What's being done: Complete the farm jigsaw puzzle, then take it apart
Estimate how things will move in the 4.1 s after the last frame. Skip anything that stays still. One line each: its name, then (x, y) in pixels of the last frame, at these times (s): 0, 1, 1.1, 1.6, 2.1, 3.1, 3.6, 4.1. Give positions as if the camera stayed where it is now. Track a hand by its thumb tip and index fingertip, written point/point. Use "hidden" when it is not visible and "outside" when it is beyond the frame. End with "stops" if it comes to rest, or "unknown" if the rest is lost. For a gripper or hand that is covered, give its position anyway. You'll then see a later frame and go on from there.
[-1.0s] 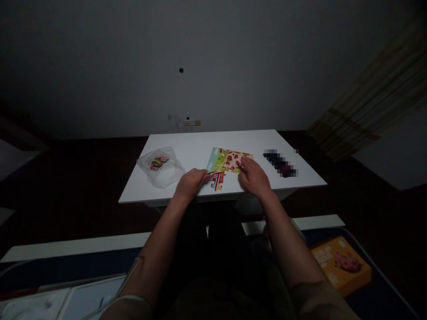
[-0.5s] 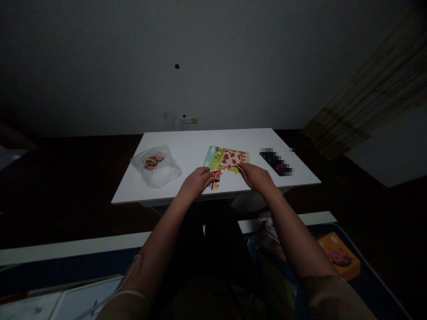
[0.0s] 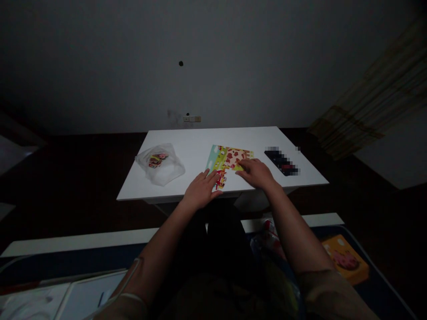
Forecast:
farm jigsaw puzzle with cow picture: (230, 158) (230, 163) (229, 163) (228, 169) stops
red barn puzzle section with teal back: (218, 180) (222, 182) (222, 183) (219, 183) (208, 166) (205, 167) (187, 163) (167, 171)
small teal-backed puzzle piece: hidden hidden hidden (240, 184) (242, 177) (225, 172) (191, 168) hidden
left hand: (221, 192)/(222, 175) (223, 185)/(227, 177) (223, 188)/(227, 180) (220, 186)/(219, 182) (206, 169)/(206, 172) (203, 164)/(203, 172) (182, 165)/(188, 166) (166, 172)/(173, 175)
right hand: (238, 172)/(237, 163) (240, 177)/(235, 171) (240, 179)/(235, 171) (241, 191)/(234, 182) (244, 181)/(237, 176) (228, 170)/(227, 171) (187, 175)/(197, 161) (170, 182)/(174, 170)

